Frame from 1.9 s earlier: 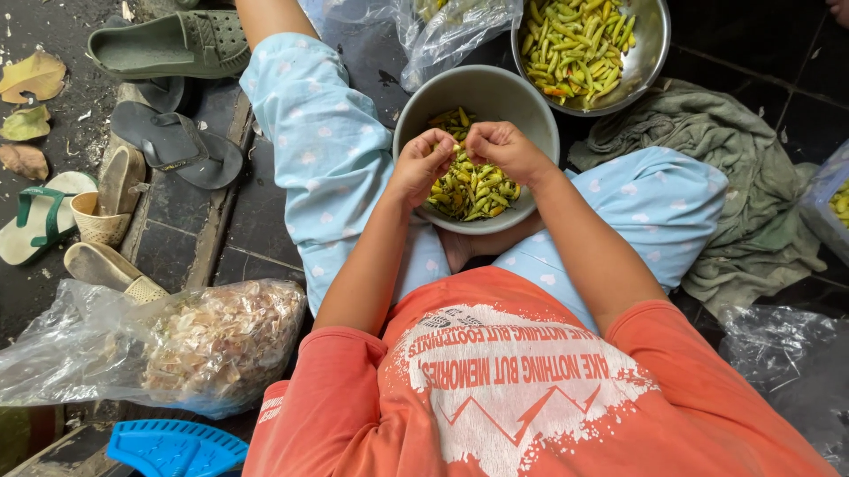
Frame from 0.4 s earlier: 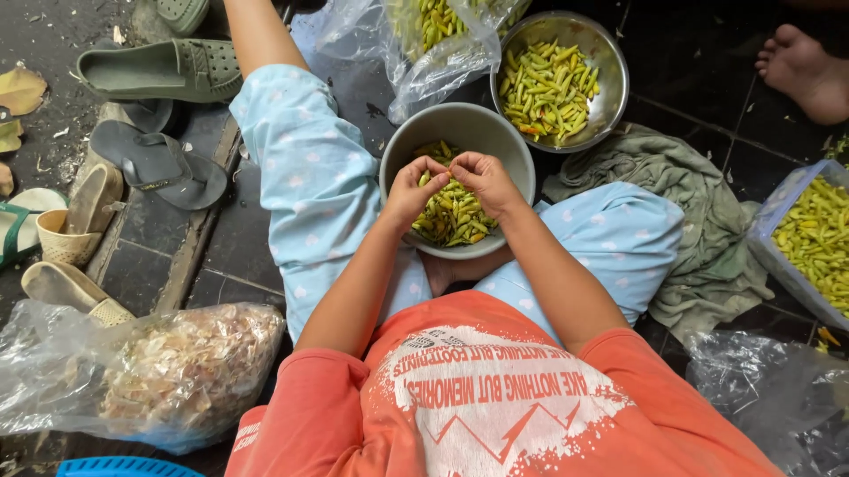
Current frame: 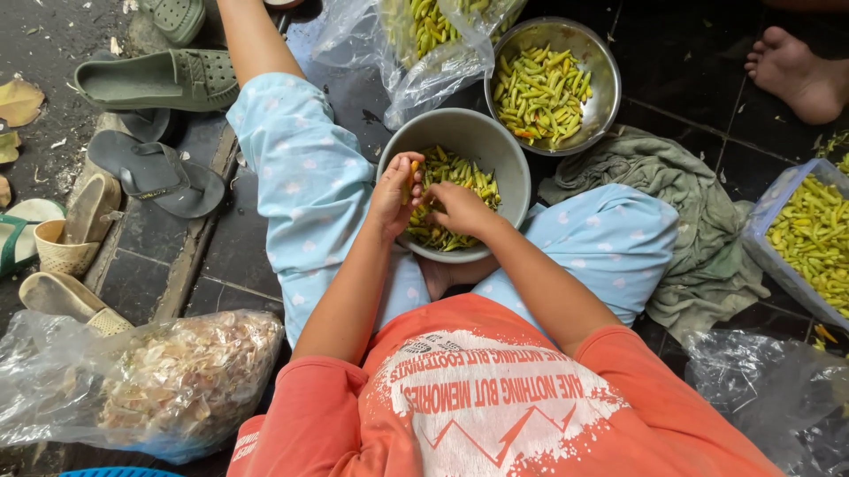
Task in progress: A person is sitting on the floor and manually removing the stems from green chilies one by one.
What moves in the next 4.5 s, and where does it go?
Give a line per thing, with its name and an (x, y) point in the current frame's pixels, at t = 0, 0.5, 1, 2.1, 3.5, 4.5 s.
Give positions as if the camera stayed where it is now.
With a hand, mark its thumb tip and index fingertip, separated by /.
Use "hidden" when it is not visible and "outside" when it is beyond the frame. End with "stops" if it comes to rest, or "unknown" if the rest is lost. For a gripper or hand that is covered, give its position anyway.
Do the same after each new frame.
handful of green and orange chilies: (413, 172) (427, 187) (423, 197) (408, 186) (421, 180) (434, 188)
left hand: (407, 157)/(420, 157) (449, 183)/(443, 176) (436, 179)/(446, 170) (409, 159)/(421, 159) (443, 180)/(437, 170) (450, 193)/(441, 183)
right hand: (432, 214)/(426, 199) (443, 177)/(444, 176) (465, 152)/(465, 157) (444, 209)/(438, 203) (445, 167)/(444, 170) (453, 185)/(453, 184)

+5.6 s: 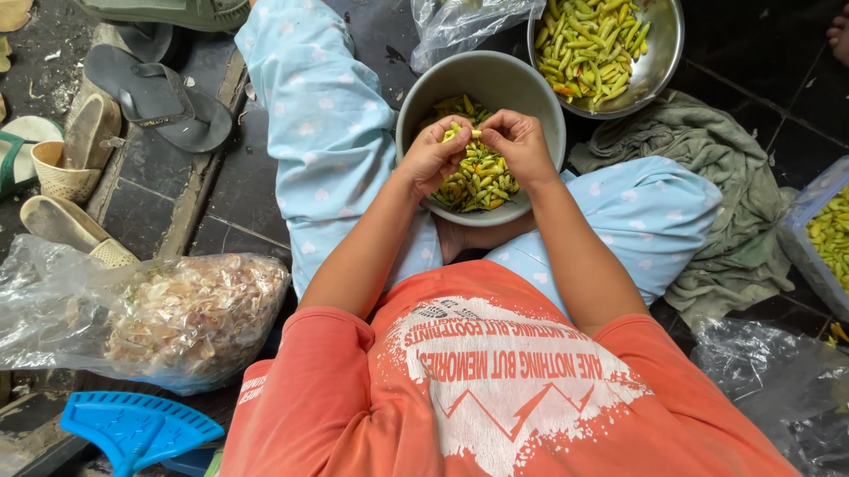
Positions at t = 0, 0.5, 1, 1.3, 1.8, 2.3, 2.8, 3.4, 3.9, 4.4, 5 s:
handful of green and orange chilies: (455, 133) (586, 42) hidden hidden hidden hidden hidden hidden hidden hidden hidden
handful of green chilies: hidden hidden hidden hidden hidden hidden (628, 149) (509, 118) (489, 116) (492, 118) (503, 122)
left hand: (469, 127)/(470, 128) (609, 1)/outside (485, 68)/(490, 68) (458, 137)/(457, 129) (488, 134)/(485, 121) (471, 142)/(470, 133) (630, 148)/(641, 144) (520, 93)/(523, 82) (519, 120)/(509, 106) (506, 119)/(514, 117) (531, 133)/(526, 119)
right hand: (474, 128)/(476, 130) (506, 138)/(521, 141) (479, 157)/(466, 151) (476, 156)/(482, 150) (487, 124)/(485, 117) (471, 135)/(466, 131) (479, 145)/(487, 139) (532, 123)/(542, 114) (535, 112)/(537, 108) (518, 131)/(517, 130) (523, 121)/(532, 116)

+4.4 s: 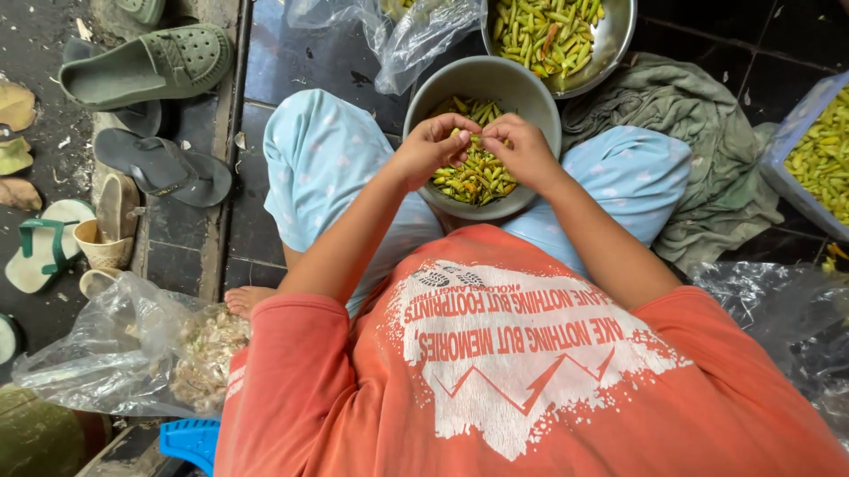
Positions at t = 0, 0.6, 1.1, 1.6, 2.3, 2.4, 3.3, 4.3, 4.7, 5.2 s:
handful of green chilies: (458, 135) (468, 136) (467, 140) (462, 127) (416, 142) (430, 139) (466, 143) (449, 144) (448, 116) (457, 135)
left hand: (470, 135)/(477, 130) (495, 142)/(489, 129) (474, 137)/(483, 135) (483, 124)/(478, 122) (431, 130)/(429, 124) (450, 139)/(442, 125) (485, 140)/(485, 139) (467, 144)/(462, 136) (464, 106)/(460, 108) (467, 124)/(469, 124)
right hand: (484, 141)/(483, 140) (486, 131)/(495, 125) (487, 127)/(491, 132) (483, 112)/(488, 118) (449, 158)/(450, 154) (457, 141)/(464, 134) (480, 124)/(486, 103) (483, 138)/(483, 134) (476, 120)/(481, 124) (472, 147)/(477, 150)

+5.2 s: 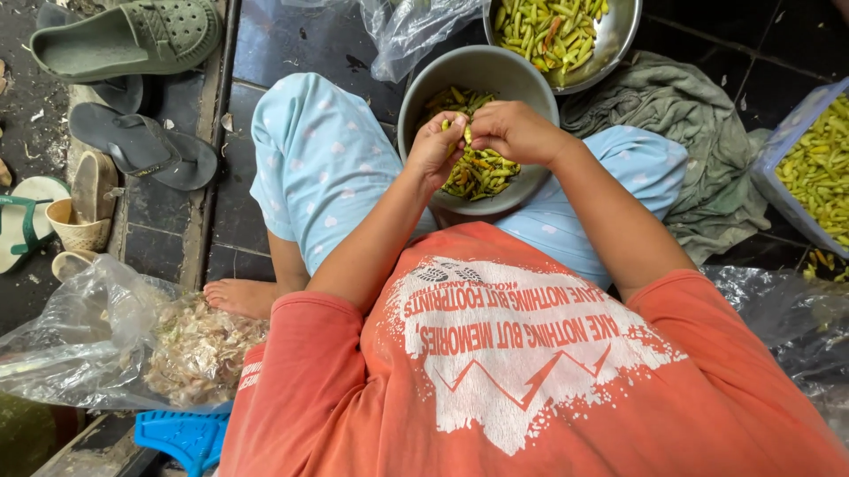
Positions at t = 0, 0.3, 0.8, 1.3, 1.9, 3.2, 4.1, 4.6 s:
handful of green chilies: (454, 129) (447, 106) (424, 101) (427, 134) (443, 119) (419, 124) (440, 114) hidden
left hand: (464, 118)/(467, 118) (455, 89)/(452, 97) (428, 78)/(426, 91) (446, 117)/(441, 114) (460, 121)/(463, 108) (422, 101)/(426, 99) (458, 106)/(456, 117) (559, 1)/outside
right hand: (469, 141)/(474, 145) (473, 104)/(475, 99) (454, 149)/(463, 150) (463, 150)/(463, 137) (480, 128)/(477, 120) (465, 154)/(464, 148) (480, 131)/(488, 140) (483, 150)/(470, 151)

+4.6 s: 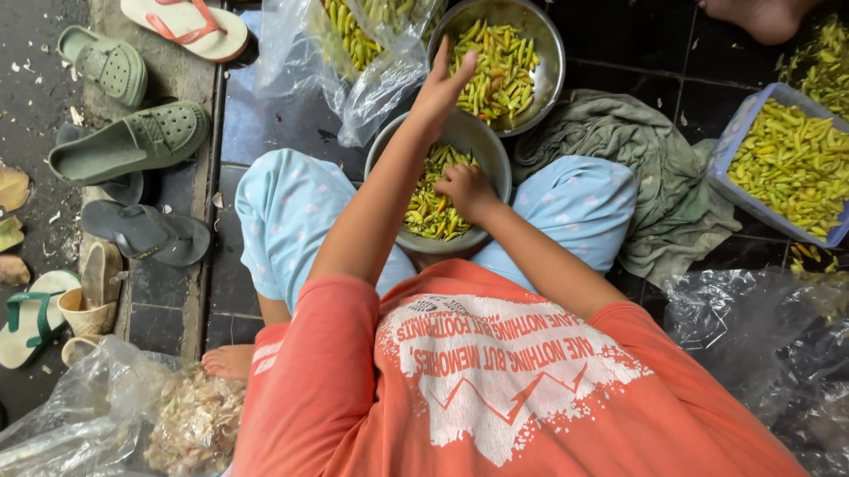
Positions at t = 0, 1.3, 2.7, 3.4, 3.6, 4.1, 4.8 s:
handful of yellow-green chilies: hidden (370, 165) (412, 186) (393, 190) (397, 178) (422, 180) (421, 181)
left hand: (476, 58)/(445, 36) (385, 171)/(379, 163) (433, 184)/(428, 178) (391, 166)/(402, 171) (405, 170)/(407, 168) (437, 176)/(433, 173) (426, 184)/(426, 178)
right hand: (449, 189)/(439, 192) (410, 188)/(408, 183) (425, 176)/(438, 179) (432, 173)/(433, 164) (429, 158)/(427, 155) (437, 161)/(436, 157) (427, 170)/(431, 166)

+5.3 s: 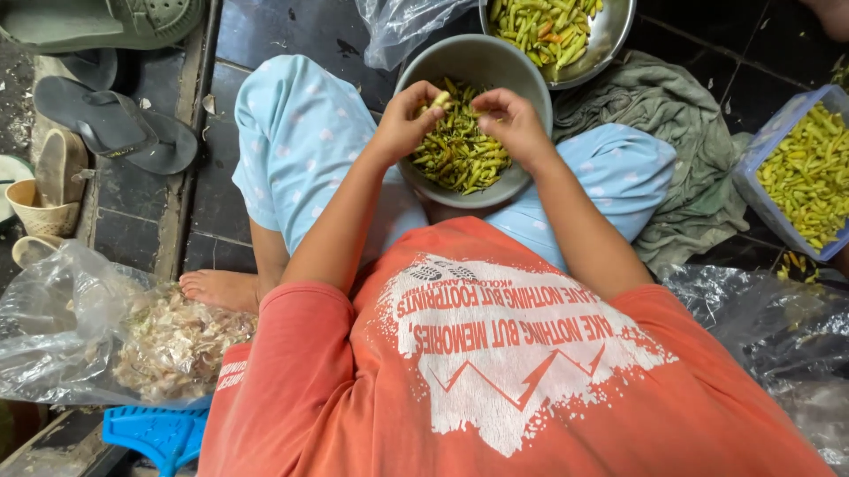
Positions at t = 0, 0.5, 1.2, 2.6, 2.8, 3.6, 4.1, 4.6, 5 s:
handful of yellow-green chilies: (436, 102) (448, 127) (439, 124) (459, 121) (455, 117) (451, 131) (435, 128) (463, 123) outside
left hand: (443, 109)/(441, 106) (470, 135)/(463, 120) (453, 111)/(459, 105) (476, 122)/(477, 120) (477, 128)/(469, 121) (471, 148)/(472, 136) (445, 100)/(451, 107) (484, 121)/(479, 124) (565, 0)/outside
right hand: (479, 121)/(474, 105) (468, 126)/(479, 122) (490, 163)/(493, 159) (478, 97)/(483, 100) (470, 111)/(478, 103) (479, 112)/(479, 132) (481, 131)/(486, 124) (494, 121)/(494, 126) (498, 161)/(501, 152)

